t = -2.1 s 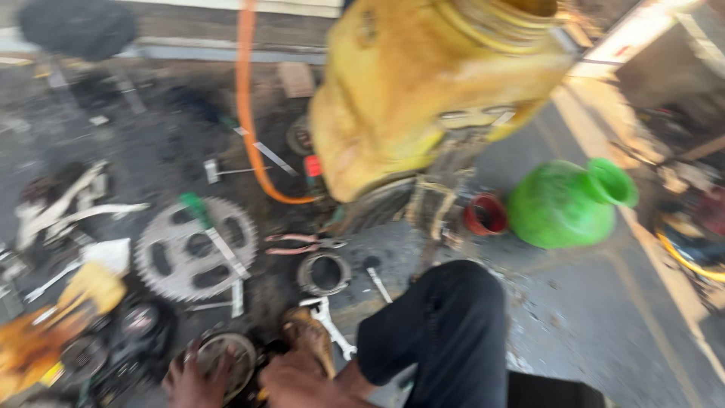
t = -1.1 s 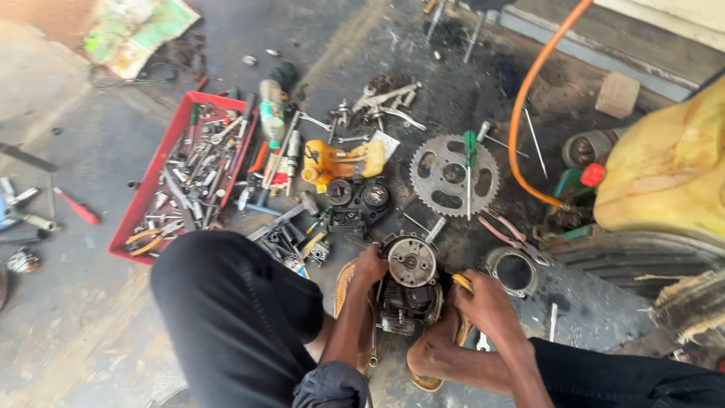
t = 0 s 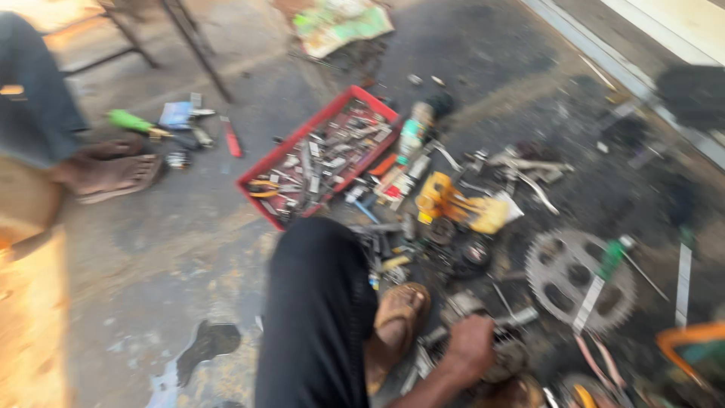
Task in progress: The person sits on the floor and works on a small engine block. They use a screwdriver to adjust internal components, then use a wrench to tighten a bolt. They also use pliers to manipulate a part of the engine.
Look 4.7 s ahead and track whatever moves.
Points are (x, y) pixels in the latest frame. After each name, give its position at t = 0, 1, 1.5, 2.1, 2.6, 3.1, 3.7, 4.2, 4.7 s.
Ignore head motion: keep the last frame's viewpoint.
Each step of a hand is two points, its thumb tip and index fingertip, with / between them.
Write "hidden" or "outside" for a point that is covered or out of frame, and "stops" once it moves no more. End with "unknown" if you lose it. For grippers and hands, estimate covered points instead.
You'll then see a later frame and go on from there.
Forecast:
small metal engine block with flywheel: (487, 346) (488, 381) (502, 386) (492, 373) (489, 382) (490, 384) (490, 381) (489, 385) (489, 387)
yellow T-handle screwdriver: hidden outside (540, 353) (550, 335) (556, 334) (546, 334) (541, 333) (529, 342) (510, 349)
left hand: (486, 342)/(488, 336) (496, 407)/(506, 392) (507, 375)/(507, 355) (537, 398)/(531, 376) outside/(527, 383) outside/(523, 377) outside/(522, 386) outside/(518, 382) (515, 382)/(498, 351)

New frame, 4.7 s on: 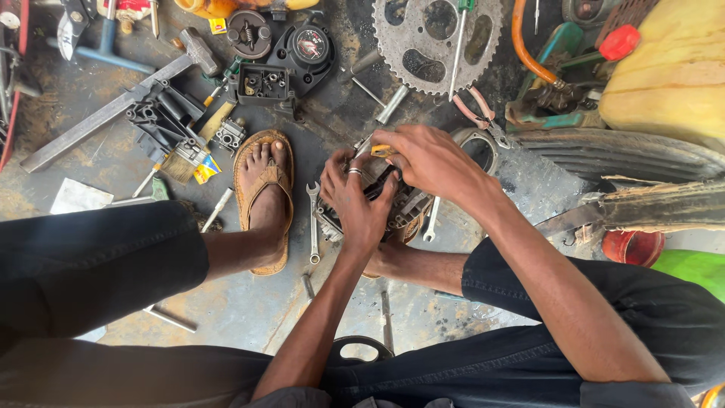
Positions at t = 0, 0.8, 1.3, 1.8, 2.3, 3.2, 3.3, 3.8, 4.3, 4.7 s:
small metal engine block with flywheel: (376, 198) (376, 193) (376, 196) (380, 191) (376, 186) (376, 193) (375, 191) (375, 198) (386, 189) (387, 186)
yellow T-handle screwdriver: (382, 150) (391, 161) (396, 161) (408, 167) (412, 174) (355, 139) (355, 137) (361, 141) (377, 140) (384, 146)
pink-handled pliers: (483, 121) (483, 121) (483, 121) (486, 121) (488, 119) (533, 150) (523, 143) (629, 166) (460, 121) (449, 118)
left hand: (397, 179)/(371, 157) (404, 172)/(379, 162) (399, 167)/(387, 145) (405, 165)/(391, 153) (403, 169)/(390, 154) (373, 157)/(366, 142) (373, 155)/(366, 141) (376, 158)/(367, 144) (387, 156)/(374, 141) (392, 157)/(378, 142)
right hand: (407, 163)/(377, 135) (390, 162)/(386, 143) (390, 163)/(395, 143) (484, 128)/(491, 118) (474, 125)/(488, 93) (561, 178)/(615, 165) (536, 181)/(576, 168) outside/(665, 181) (472, 224)/(464, 219) (465, 152)/(454, 120)

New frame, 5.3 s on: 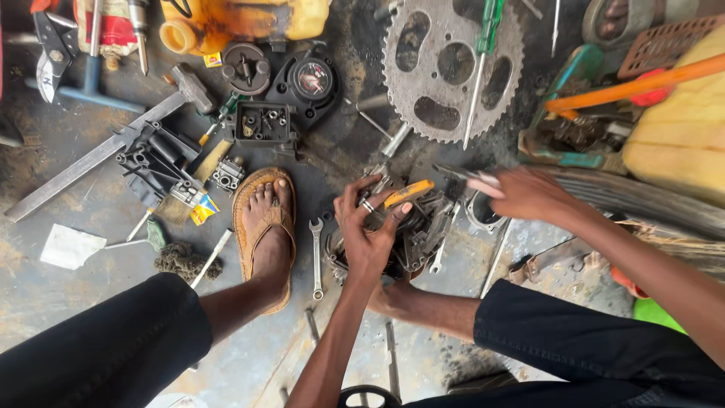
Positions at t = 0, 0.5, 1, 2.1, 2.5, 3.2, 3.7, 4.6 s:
small metal engine block with flywheel: (391, 232) (381, 242) (369, 241) (374, 237) (389, 237) (409, 252) (395, 243) (449, 215)
yellow T-handle screwdriver: (408, 193) (415, 188) (421, 182) (510, 154) (510, 154) (510, 154) (498, 151) (480, 145)
pink-handled pliers: (473, 180) (423, 203) (475, 160) (493, 142) (550, 198) (652, 286) (716, 325) (695, 283)
left hand: (410, 209)/(396, 191) (413, 207)/(399, 190) (414, 207)/(400, 187) (407, 207)/(406, 195) (403, 201)/(406, 182) (364, 196)/(359, 170) (346, 187)/(347, 161) (479, 158)/(479, 156)
right hand: (498, 205)/(505, 195) (485, 240)/(470, 184) (514, 210)/(517, 159) (531, 225)/(552, 181) (537, 266)/(576, 240) (608, 375)/(675, 363) (649, 375)/(717, 373) (622, 338)/(672, 320)

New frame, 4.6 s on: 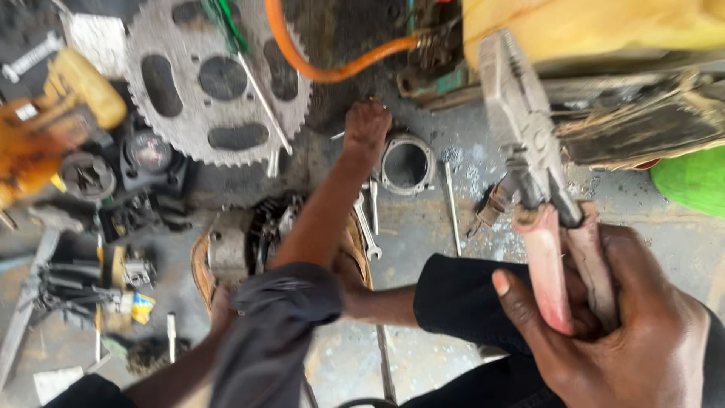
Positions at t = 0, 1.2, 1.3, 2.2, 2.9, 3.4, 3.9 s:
small metal engine block with flywheel: (261, 244) (232, 289) (229, 288) (224, 286) (233, 284) stops
yellow T-handle screwdriver: (372, 105) (217, 224) (219, 225) (203, 240) (220, 230) (224, 235) (228, 233)
pink-handled pliers: (544, 193) (468, 180) (452, 187) (371, 229) (282, 264) (252, 214) (234, 206)
left hand: (385, 115)/(384, 113) (257, 222)/(231, 213) (257, 220)/(236, 213) (242, 229)/(217, 224) (261, 223)/(228, 222) (269, 219)/(237, 232) (271, 218)/(239, 232)
right hand: (510, 283)/(559, 237) (471, 261)/(509, 228) (459, 268)/(493, 228) (395, 285)/(412, 222) (335, 290)/(315, 239) (320, 219)/(277, 166) (295, 208)/(265, 167)

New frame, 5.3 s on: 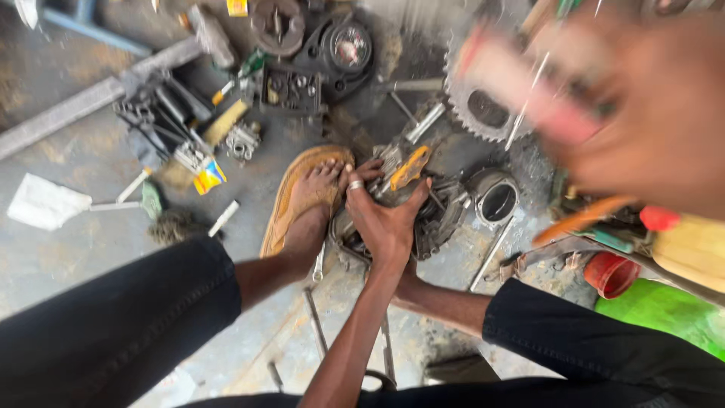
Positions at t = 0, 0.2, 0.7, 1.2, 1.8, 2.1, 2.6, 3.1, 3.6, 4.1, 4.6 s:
small metal engine block with flywheel: (399, 215) (398, 216) (413, 217) (465, 231) (422, 197) (394, 191) (416, 187) (420, 189) (419, 192) (426, 190) (418, 190)
yellow T-handle screwdriver: (410, 168) (412, 167) (404, 169) (370, 155) (284, 103) (252, 112) (258, 122) (268, 125) (294, 136) (299, 154) (312, 166)
pink-handled pliers: (504, 68) (553, 106) (549, 199) (576, 198) (454, 165) (459, 172) stops
left hand: (427, 182)/(380, 179) (429, 183)/(381, 179) (429, 186)/(406, 151) (416, 181)/(425, 146) (350, 130)/(359, 105) (313, 140)/(323, 110) (317, 141)/(325, 112) (335, 136)/(331, 111) (357, 145)/(343, 126) (363, 156)/(344, 144) (386, 194)/(347, 143)
right hand: (541, 175)/(529, 96) (564, 206)/(540, 140) (589, 279)/(611, 236) (571, 273)/(569, 253) (436, 213)/(466, 183) (412, 227)/(440, 175) (372, 239)/(408, 156) (370, 247)/(405, 168) (372, 262)/(404, 189) (382, 255)/(419, 187) (382, 261)/(417, 190)

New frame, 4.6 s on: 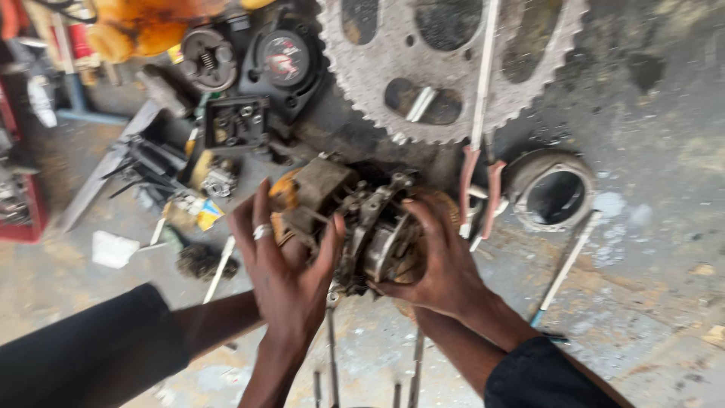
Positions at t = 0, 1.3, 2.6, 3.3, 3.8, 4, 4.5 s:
small metal engine block with flywheel: (351, 224) (333, 227) (339, 230) (330, 231) (358, 223) stops
yellow T-handle screwdriver: (283, 193) (338, 171) (370, 141) outside stops
pink-handled pliers: (481, 168) (482, 186) (202, 146) (519, 38) (653, 140) (634, 127) (630, 119)
left hand: (340, 223)/(267, 178) (383, 253)/(272, 186) (392, 257)/(299, 177) (357, 204)/(311, 161) outside outside (310, 241)/(318, 234)
right hand: (378, 290)/(408, 202) (555, 283)/(511, 157) (232, 176)/(163, 37) (569, 150)/(563, 2) (613, 184)/(658, 141) (605, 176)/(646, 136) (608, 162)/(643, 119)

